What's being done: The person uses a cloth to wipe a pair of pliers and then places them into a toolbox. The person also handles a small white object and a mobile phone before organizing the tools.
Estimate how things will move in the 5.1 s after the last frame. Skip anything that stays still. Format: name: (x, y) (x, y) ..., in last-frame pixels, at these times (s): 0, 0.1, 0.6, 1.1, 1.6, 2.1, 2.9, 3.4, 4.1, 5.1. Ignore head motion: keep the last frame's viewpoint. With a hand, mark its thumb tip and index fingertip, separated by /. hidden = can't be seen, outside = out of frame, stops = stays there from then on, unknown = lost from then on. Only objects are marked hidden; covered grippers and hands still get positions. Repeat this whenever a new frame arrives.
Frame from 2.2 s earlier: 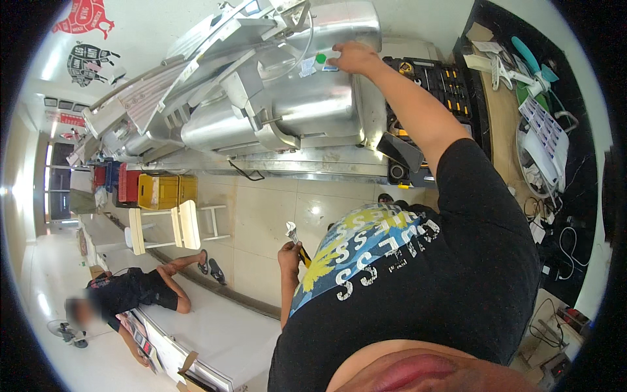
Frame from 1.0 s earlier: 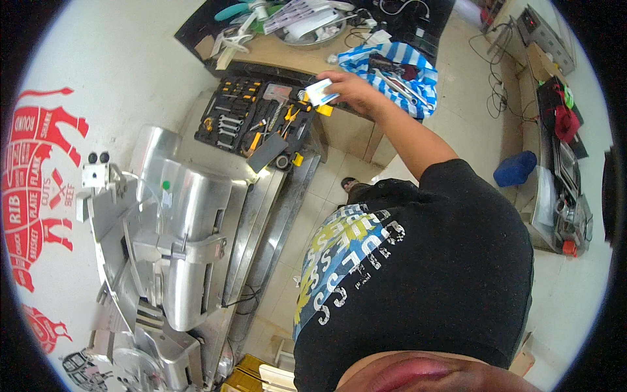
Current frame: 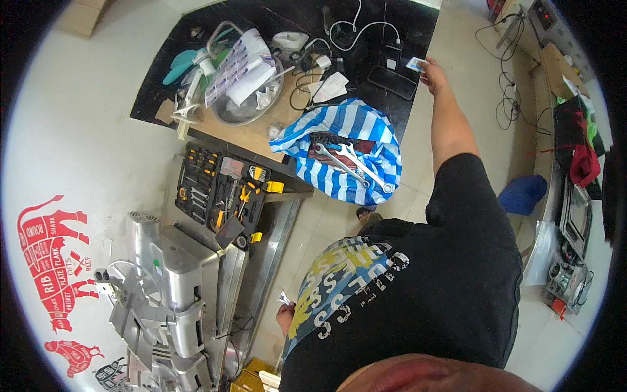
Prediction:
small white and blue pack: (416, 65) (408, 63) (404, 62) stops
yellow-handled adjustable wrench: (287, 302) (285, 302) (288, 303) (292, 307) (291, 304) (281, 291) (258, 179) (261, 130) (257, 138) (257, 138)
left hand: (292, 301)/(295, 306) (290, 303)/(293, 308) (292, 304)/(295, 308) (296, 307)/(299, 310) (297, 305)/(300, 308) (284, 288)/(288, 293) (258, 279)/(256, 271) (320, 325)/(322, 327) (297, 319)/(298, 318) (307, 321)/(307, 319)
right hand: (421, 63)/(423, 58) (424, 63)/(429, 59) (409, 66)/(410, 58) (393, 64)/(397, 56) (411, 68)/(412, 60) (371, 114)/(366, 105) (267, 191)/(266, 172) (266, 138)/(264, 121) (242, 236)/(227, 229) (247, 224)/(231, 212)

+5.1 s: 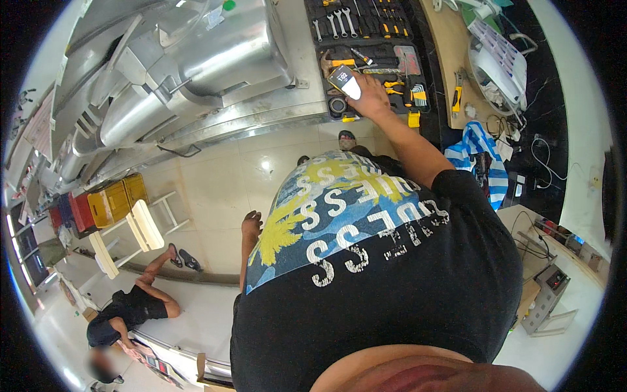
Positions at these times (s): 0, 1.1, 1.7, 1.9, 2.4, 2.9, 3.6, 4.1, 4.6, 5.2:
mobile phone: (345, 82) (351, 88) (349, 87) (351, 87) (353, 84) (358, 83) (511, 140) (500, 150) (498, 147) hidden
left hand: (259, 212)/(255, 209) (265, 219)/(260, 216) (271, 226)/(265, 222) (269, 222)/(265, 220) (267, 220)/(264, 218) (251, 208)/(250, 206) (254, 169)/(254, 169) (255, 166)/(254, 166) (253, 173)/(252, 167) (268, 214)/(264, 208)
right hand: (351, 99)/(355, 73) (371, 93)/(365, 82) (369, 89)/(361, 77) (368, 88)/(362, 76) (360, 100)/(365, 77) (358, 103)/(361, 76) (499, 150)/(521, 143) (492, 165)/(509, 152) (501, 158)/(512, 147) (449, 102)/(453, 84)

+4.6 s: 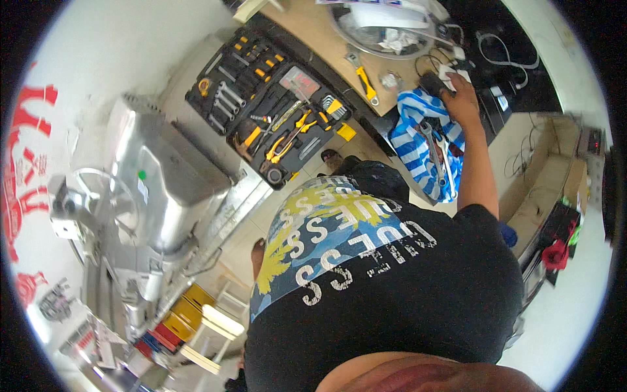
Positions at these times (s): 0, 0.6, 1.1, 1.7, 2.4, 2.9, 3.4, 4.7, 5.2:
yellow-handled adjustable wrench: (362, 76) (360, 63) (344, 74) (309, 111) (299, 141) (299, 141) (299, 141) (292, 140) (259, 118)
pen-like voltage tester: (253, 129) (253, 129) (253, 129) (253, 129) (253, 129) (258, 139) (268, 128) (278, 134) (278, 134)
left hand: (270, 243)/(267, 238) (302, 263)/(298, 260) (255, 241)/(246, 235) (157, 171)/(146, 166) (158, 173)/(147, 170) (159, 176)/(149, 172) (158, 177)/(148, 174) stops
right hand: (445, 91)/(447, 71) (362, 82)/(352, 64) (344, 89)/(345, 71) (323, 121)/(309, 108) (287, 115)/(280, 107) (278, 130)/(275, 127) (289, 120)/(284, 117) (303, 144)/(289, 135) (268, 115)/(259, 110)

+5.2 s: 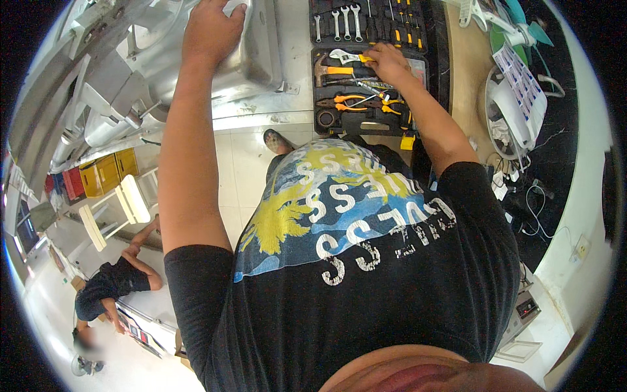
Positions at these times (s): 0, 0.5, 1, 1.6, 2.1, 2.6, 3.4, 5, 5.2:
pen-like voltage tester: (368, 87) (368, 87) (368, 87) (368, 87) (368, 87) (368, 91) hidden (378, 4) hidden
right hand: (368, 63)/(365, 52) (377, 60)/(379, 53) (371, 56)/(380, 49) (373, 58)/(380, 46) (361, 57)/(369, 48) (380, 98)/(375, 89) (391, 88)/(392, 73) (387, 25)/(397, 14) outside

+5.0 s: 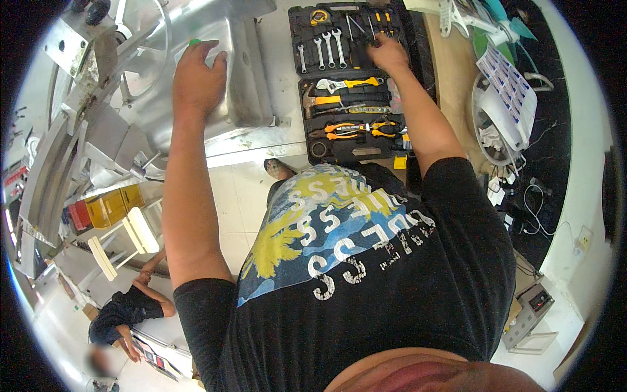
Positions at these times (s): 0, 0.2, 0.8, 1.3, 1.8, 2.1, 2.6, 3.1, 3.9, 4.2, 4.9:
black and yellow screwdriver: hidden (373, 30) (361, 46) (363, 38) (367, 38) (366, 33) (367, 43) (368, 36) (367, 32) stops
right hand: (371, 47)/(379, 34) (400, 4)/(402, 1) (359, 39)/(362, 27) (366, 35)/(370, 27) (366, 34)/(375, 25) (368, 45)/(368, 26) (372, 60)/(362, 32) (377, 51)/(365, 26) (370, 25)/(378, 22) (363, 29)/(372, 23) (374, 57)/(373, 51)

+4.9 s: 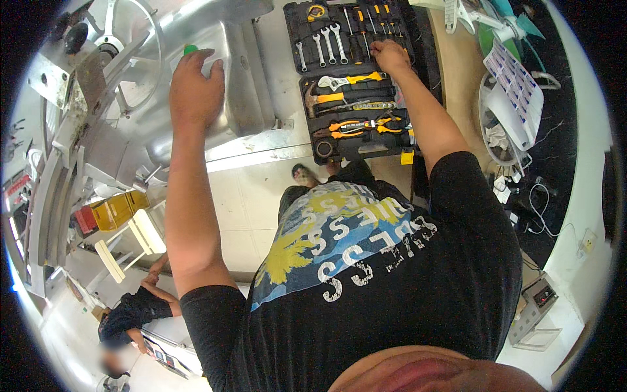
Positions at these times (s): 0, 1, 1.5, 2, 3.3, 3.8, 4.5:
thin silver metal rod: hidden hidden hidden hidden (347, 126) (304, 141) (337, 129)
left hand: (216, 62)/(208, 53) (228, 53)/(222, 38) (229, 51)/(224, 37) (229, 50)/(221, 39) (213, 57)/(205, 46) (293, 163)/(297, 150) (248, 188)/(249, 184)
right hand: (374, 52)/(373, 46) (414, 154)/(419, 146) (366, 124)/(358, 111) (362, 130)/(360, 124) (358, 132)/(350, 122) (319, 149)/(317, 145) (337, 143)/(333, 132)

